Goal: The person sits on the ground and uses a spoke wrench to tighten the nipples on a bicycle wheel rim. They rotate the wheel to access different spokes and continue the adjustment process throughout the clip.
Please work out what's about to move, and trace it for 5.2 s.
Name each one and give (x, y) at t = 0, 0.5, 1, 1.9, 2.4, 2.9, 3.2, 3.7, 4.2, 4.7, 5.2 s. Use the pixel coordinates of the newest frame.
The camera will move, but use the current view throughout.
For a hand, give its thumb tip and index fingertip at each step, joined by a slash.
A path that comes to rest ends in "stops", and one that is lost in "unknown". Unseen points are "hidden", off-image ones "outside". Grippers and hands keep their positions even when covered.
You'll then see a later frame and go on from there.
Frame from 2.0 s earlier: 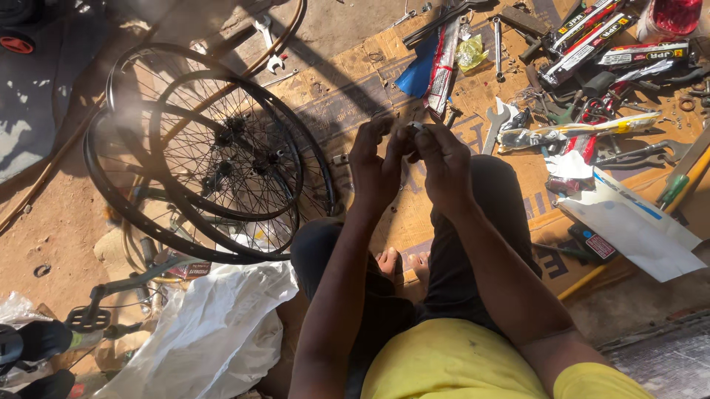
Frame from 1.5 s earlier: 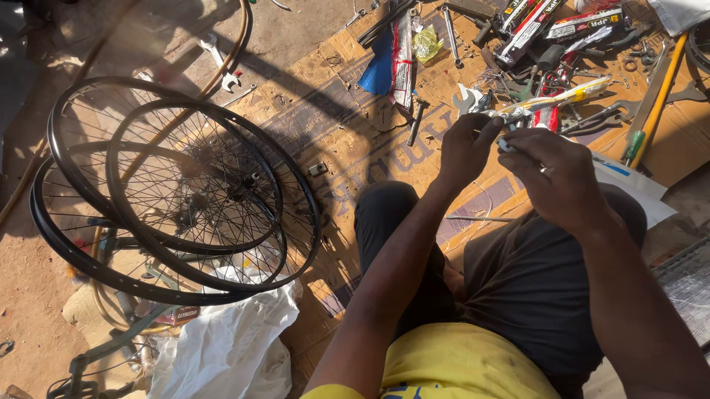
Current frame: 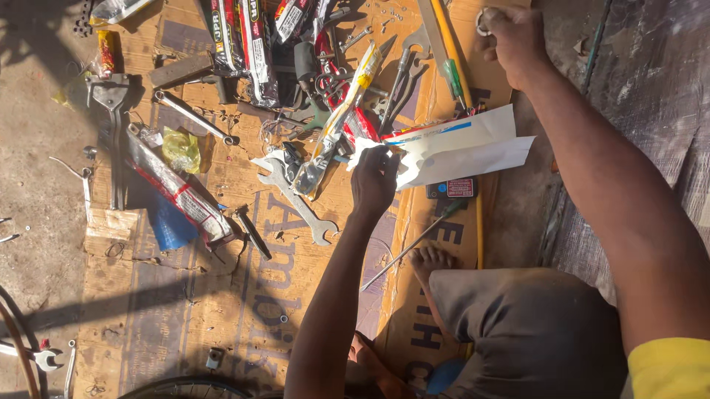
round metal spoke wrench: (485, 22) hidden hidden hidden hidden outside outside outside outside outside outside
black spoked bicycle wheel: hidden hidden hidden (240, 253) (188, 355) (213, 352) (223, 350) (231, 345) (220, 388) (215, 395) (223, 396)
left hand: (395, 155)/(387, 146) (378, 189)/(378, 188) (306, 212)/(308, 212) (186, 388)/(215, 352) outside outside outside outside outside outside outside
right hand: (489, 16)/(484, 31) outside (499, 20)/(493, 37) (395, 183)/(408, 189) (292, 220)/(310, 216) outside outside outside outside outside outside

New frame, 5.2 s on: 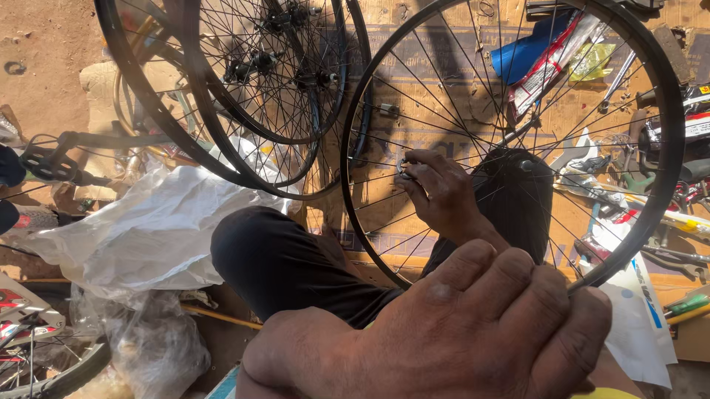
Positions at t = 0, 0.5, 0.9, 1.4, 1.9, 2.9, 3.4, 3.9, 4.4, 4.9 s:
round metal spoke wrench: (404, 171) (417, 136) (433, 145) (526, 87) (404, 169) (519, 105) (565, 117) (568, 141) (553, 125) (413, 185)
black spoked bicycle wheel: (515, 155) (515, 142) (509, 139) (527, 143) (530, 140) (516, 136) (532, 146) (520, 159) (523, 151) (529, 155)
left hand: (581, 356)/(586, 285) (351, 146)/(347, 134) (356, 117)/(349, 90) (389, 189)/(369, 158) (377, 181)/(366, 164) (376, 140)/(359, 112) (376, 126)/(365, 101) (367, 127)/(372, 136) (369, 136)/(365, 117) (371, 133)/(362, 112)
right hand: (395, 177)/(407, 165) (408, 148)/(420, 139) (432, 148)/(442, 145) (522, 94)/(531, 104) (403, 177)/(412, 167) (522, 124)/(527, 125) (566, 122)/(565, 127) (573, 148)/(566, 152) (545, 134)/(551, 143) (409, 199)/(421, 189)

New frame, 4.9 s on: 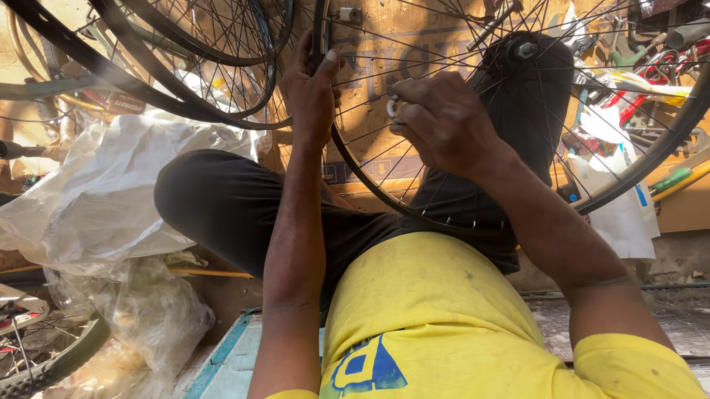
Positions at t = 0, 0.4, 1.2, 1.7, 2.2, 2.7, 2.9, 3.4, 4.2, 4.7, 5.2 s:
round metal spoke wrench: (394, 107) (413, 21) (413, 41) (449, 103) (387, 146) (370, 157) (375, 160) (373, 186) (365, 189) (370, 189) (384, 189)
black spoked bicycle wheel: (519, 53) (508, 16) (511, 54) (538, 50) (518, 61) (525, 61) (528, 61) (502, 56) (481, 50) (495, 52) (522, 57)
left hand: (334, 55)/(320, 29) (330, 61)/(318, 44) (332, 39)/(332, 30) (341, 54)/(350, 52) (334, 70)/(339, 82) (341, 60)/(324, 30) (343, 64)/(329, 35) (321, 79)/(300, 57) (305, 91)/(278, 66) (312, 90)/(291, 66) (332, 84)/(315, 60)
right hand: (391, 125)/(403, 110) (402, 31)/(421, 40) (406, 51)/(423, 46) (447, 109)/(463, 101) (391, 153)/(394, 146) (383, 157)/(372, 147) (378, 160)/(370, 146) (382, 190)/(377, 177) (376, 205)/(348, 173) (378, 202)/(353, 170) (390, 196)/(374, 175)

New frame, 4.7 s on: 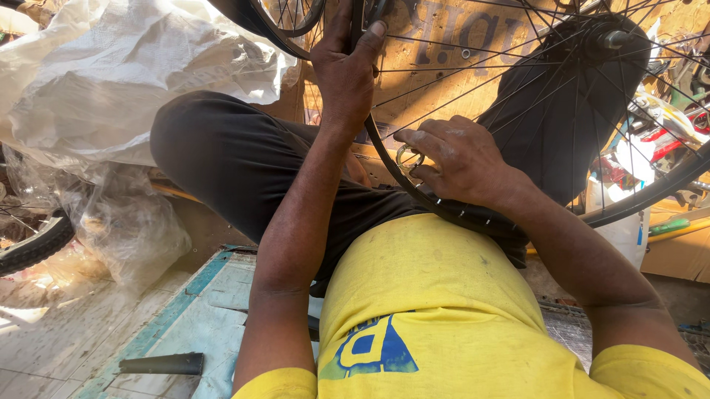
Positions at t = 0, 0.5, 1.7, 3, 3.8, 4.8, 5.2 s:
round metal spoke wrench: (409, 157) (425, 162) (419, 159) (434, 141) (453, 145) (431, 130) (434, 123)
black spoked bicycle wheel: (599, 42) (633, 55) (624, 57) (636, 53) (681, 67) (667, 63) (668, 81)
left hand: (377, 29)/outside (405, 29)/outside (403, 31)/outside (422, 50)/outside outside outside outside
right hand: (413, 173)/(397, 133) (430, 170)/(419, 144) (430, 158)/(415, 143) (446, 149)/(442, 146) (452, 167)/(450, 156) (434, 144)/(435, 136) (429, 146)/(436, 132)

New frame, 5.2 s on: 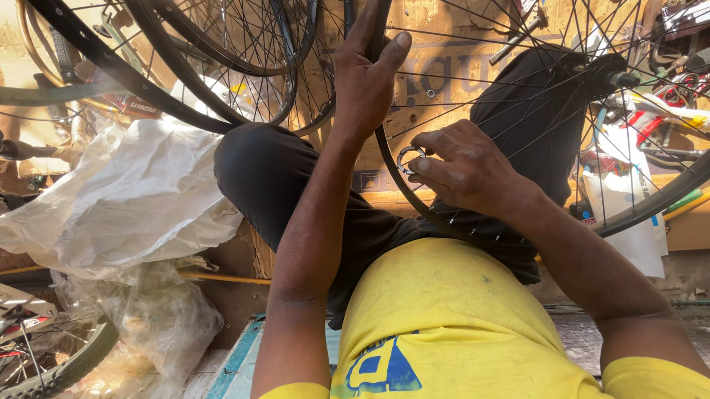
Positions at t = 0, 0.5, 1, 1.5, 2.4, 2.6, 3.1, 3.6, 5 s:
round metal spoke wrench: (412, 161) (412, 161) (421, 161) (423, 162) (425, 164) (425, 161) (418, 165) (422, 162) (426, 170)
black spoked bicycle wheel: (605, 78) (609, 75) (609, 64) (618, 61) (617, 72) stops
left hand: (403, 40)/outside (404, 37)/(401, 9) (407, 39)/(409, 23) (409, 41)/(407, 20) (416, 47)/(407, 16) (418, 45)/(411, 17) (413, 43)/(411, 22) stops
right hand: (413, 181)/(415, 168) (415, 157)/(420, 152) (426, 175)/(432, 169) (436, 177)/(428, 163) (433, 179)/(431, 167) (441, 174)/(432, 163) (449, 165)/(422, 151) (428, 167)/(432, 154) (431, 185)/(424, 159)

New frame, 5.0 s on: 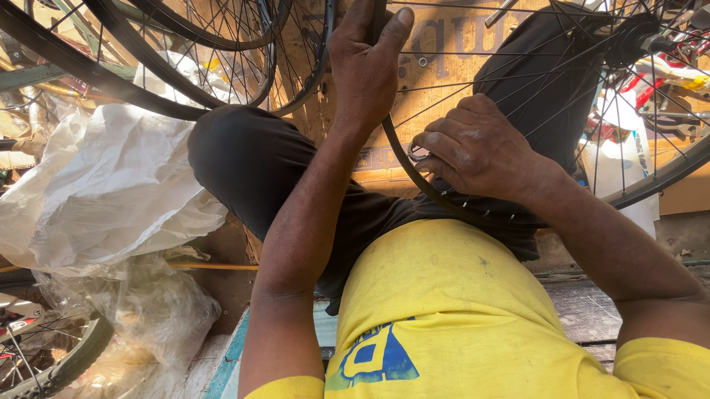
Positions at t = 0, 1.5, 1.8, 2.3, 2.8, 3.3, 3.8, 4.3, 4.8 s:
round metal spoke wrench: (419, 154) (392, 211) (431, 174) (446, 143) (456, 133) (454, 136) (439, 153) (437, 149) (428, 154)
black spoked bicycle wheel: (630, 40) (627, 43) (650, 37) (644, 47) (622, 35) (625, 22) (640, 33) (634, 41) (629, 45)
left hand: (403, 16)/outside (400, 14)/outside (410, 11)/outside (411, 19)/(400, 3) (387, 0)/(395, 34) outside/(392, 23) outside/(402, 21) (394, 1)/(404, 17) (395, 1)/(406, 7)
right hand: (425, 170)/(418, 142) (391, 210)/(404, 197) (433, 169)/(438, 153) (451, 133)/(445, 126) (457, 151)/(456, 127) (451, 154)/(458, 123) (432, 157)/(446, 144) (448, 150)/(437, 142) (436, 163)/(431, 156)

